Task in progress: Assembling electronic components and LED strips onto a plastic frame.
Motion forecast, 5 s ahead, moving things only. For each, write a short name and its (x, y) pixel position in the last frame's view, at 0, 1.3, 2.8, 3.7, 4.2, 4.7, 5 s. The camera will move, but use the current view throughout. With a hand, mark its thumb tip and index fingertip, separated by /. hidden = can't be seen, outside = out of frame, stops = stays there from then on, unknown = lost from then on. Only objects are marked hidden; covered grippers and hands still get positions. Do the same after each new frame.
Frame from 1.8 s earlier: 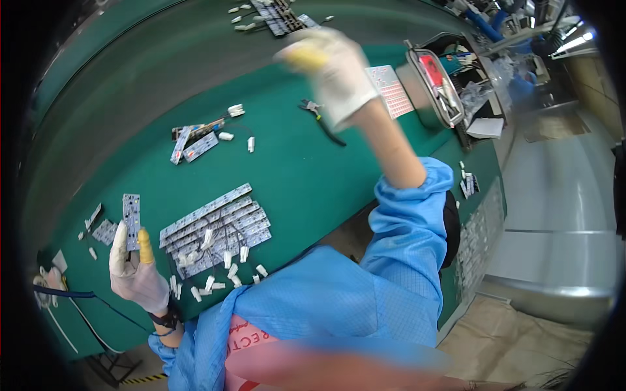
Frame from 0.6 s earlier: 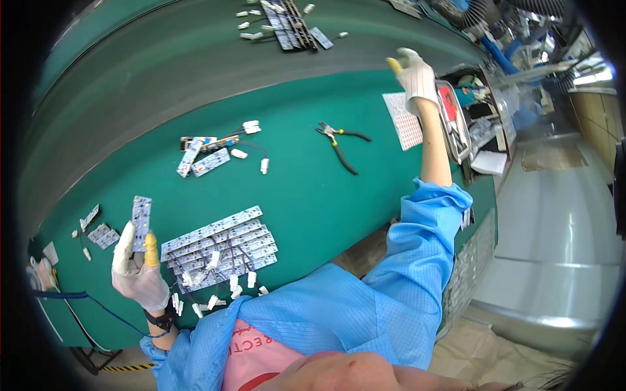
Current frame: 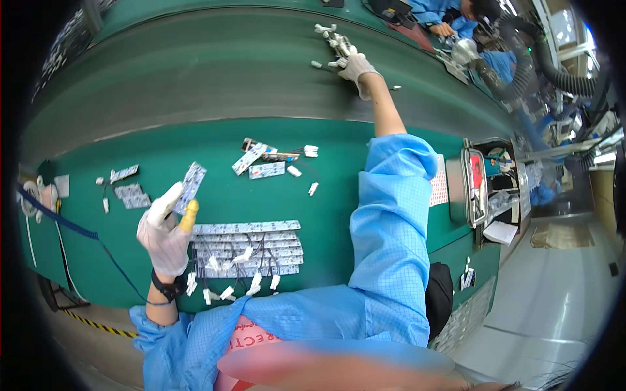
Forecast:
small white LED circuit board: (189, 188) (197, 234) (236, 248) (239, 253) (234, 248) (127, 166) (124, 171)
bunch of long circuit board strips with wires: (340, 49) (243, 202) (238, 207) stops
small white LED circuit board: (372, 80) (372, 80) (372, 80) (372, 80) (372, 80) (372, 80) (324, 71)
left hand: (193, 201)/(175, 183) (188, 258)/(182, 225) (220, 273)/(201, 234) (216, 267)/(195, 251) (213, 267)/(205, 248) (116, 162)/(118, 154) (106, 159)/(103, 141)
right hand: (338, 70)/(349, 50) (279, 210)/(258, 179) (257, 264)/(256, 224) (256, 252)/(250, 247) (245, 242)/(243, 233) (251, 291)/(234, 240) (318, 71)/(336, 50)

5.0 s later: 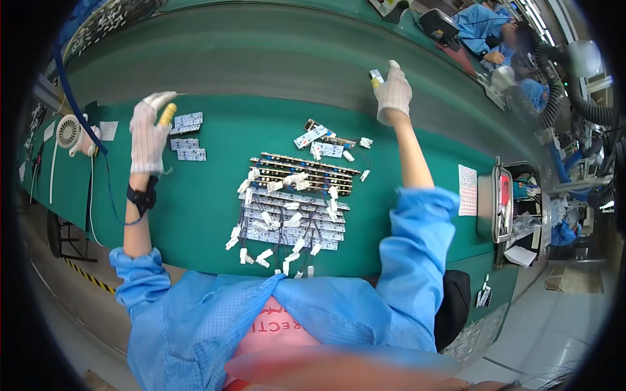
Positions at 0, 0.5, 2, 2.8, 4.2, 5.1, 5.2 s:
small white LED circuit board: (378, 79) (269, 155) (275, 212) (276, 212) (284, 266) outside outside
left hand: (169, 110)/(171, 93) (285, 205)/(258, 132) (271, 230)/(265, 190) (271, 232)/(267, 191) (240, 270)/(236, 256) (469, 330)/(476, 321) (455, 337)/(466, 329)
right hand: (375, 77)/(392, 60) (282, 167)/(272, 125) (309, 216)/(312, 183) (310, 219)/(308, 187) (301, 249)/(299, 254) (333, 381)/(330, 381) outside

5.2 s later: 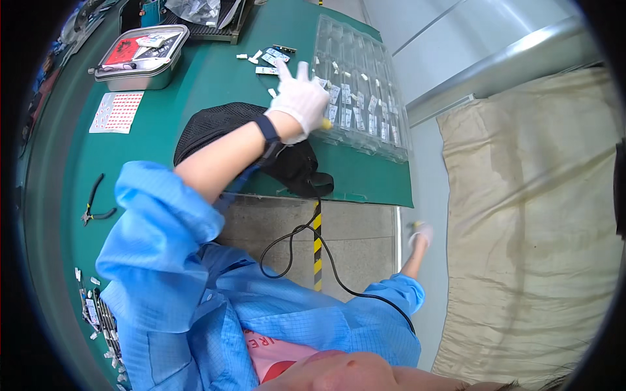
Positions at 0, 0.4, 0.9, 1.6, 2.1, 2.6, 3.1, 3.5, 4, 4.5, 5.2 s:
small white LED circuit board: (390, 236) (443, 176) (366, 86) (351, 95) hidden hidden hidden hidden hidden hidden hidden
clear plastic tray lid: (362, 86) (365, 85) (404, 63) (389, 62) (382, 68) (386, 69) (352, 86) (347, 91) stops
small white LED circuit board: (87, 292) (87, 292) (87, 292) (87, 292) (87, 292) (87, 292) (87, 292) (87, 292) (87, 292) (87, 292) (101, 358)
left hand: (318, 120)/(311, 99) (333, 113)/(332, 106) (372, 65)/(363, 46) (365, 74)/(354, 65) (359, 86)/(351, 71) (353, 83)/(351, 71) (324, 128)/(326, 117) (241, 342)/(232, 329) outside outside outside/(98, 363)
right hand: (409, 225)/(413, 226) (446, 181)/(446, 171) (362, 68)/(362, 65) (356, 98)/(347, 83) (354, 119)/(351, 101) (353, 111)/(356, 93) (341, 275)/(329, 271) (315, 284)/(310, 289) (249, 300)/(242, 317) (82, 309)/(76, 307) (97, 351)/(89, 347)

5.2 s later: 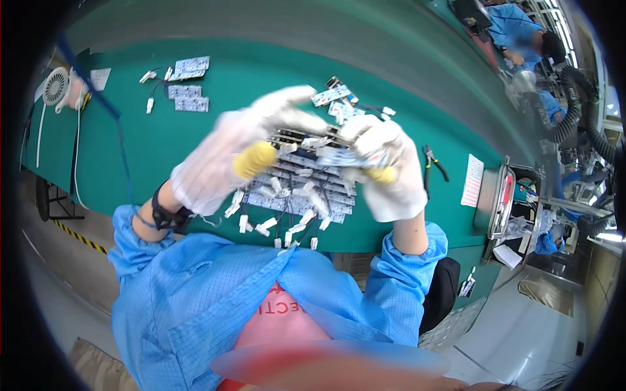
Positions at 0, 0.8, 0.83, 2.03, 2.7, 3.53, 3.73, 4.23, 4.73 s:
small white LED circuit board: (350, 157) (305, 150) (303, 151) (311, 159) (309, 162) (251, 142) (238, 129) (239, 119) (240, 123)
left hand: (291, 165)/(304, 98) (294, 175)/(295, 129) (295, 177)/(294, 132) (277, 184)/(289, 153) (285, 189)/(265, 168) (257, 155)/(249, 123) (249, 143)/(238, 110) (247, 131)/(240, 100) (245, 137)/(237, 105)
right hand: (372, 168)/(377, 149) (321, 182)/(371, 107) (325, 178)/(391, 103) (326, 158)/(370, 119) (326, 158)/(351, 124) (466, 138)/(480, 132) (480, 161)/(495, 159) (475, 157)/(482, 149) (469, 158)/(477, 146)

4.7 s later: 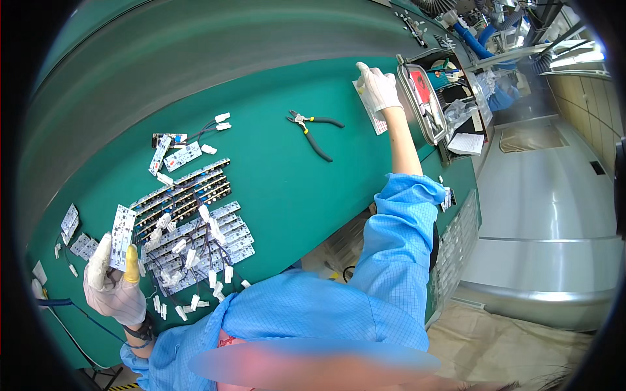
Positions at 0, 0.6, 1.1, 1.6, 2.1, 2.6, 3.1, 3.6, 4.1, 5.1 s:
small white LED circuit board: (122, 238) (124, 249) (160, 278) (157, 281) (161, 274) (162, 275) (161, 273) (156, 275) (157, 274) (70, 210)
left hand: (127, 251)/(103, 235) (133, 262)/(101, 246) (170, 289)/(141, 260) (167, 296)/(135, 263) (171, 293)/(139, 258) (173, 296)/(137, 258) (171, 292)/(139, 260) (165, 289)/(131, 253) (167, 287)/(134, 258) (61, 218)/(63, 207)
right hand: (358, 83)/(358, 67) (382, 69)/(387, 52) (199, 302)/(163, 226) (187, 285)/(164, 239) (191, 276)/(171, 232) (190, 279)/(171, 233) (187, 277)/(169, 231) (188, 286)/(167, 231) (186, 276)/(165, 233) (176, 286)/(159, 231)

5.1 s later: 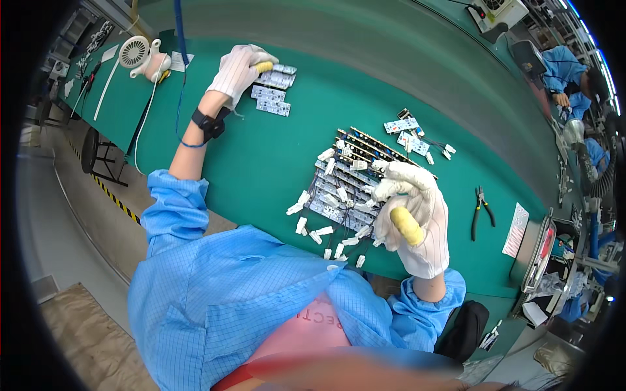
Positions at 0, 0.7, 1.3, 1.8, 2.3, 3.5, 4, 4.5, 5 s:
small LED circuit board with red sticker: (401, 125) (401, 125) (405, 123) (450, 118) (469, 120) (365, 184) (360, 180) (361, 191) (369, 181)
small white LED circuit board with wire: (413, 144) (413, 144) (413, 144) (413, 144) (431, 136) (445, 167) (445, 167) hidden hidden
left hand: (261, 62)/(269, 59) (335, 185)/(342, 168) (350, 197)/(353, 182) (357, 197)/(365, 181) (357, 199)/(360, 184) (343, 179)/(368, 156) (359, 206)/(361, 160) (340, 199)/(352, 175) (359, 196)/(363, 160)
right hand: (399, 209)/(394, 168) (425, 133)/(420, 119) (419, 128)/(419, 121) (450, 128)/(460, 119) (453, 123)/(491, 99) (360, 206)/(385, 143) (362, 207)/(413, 136) (387, 177)/(408, 150) (403, 175)/(444, 149)

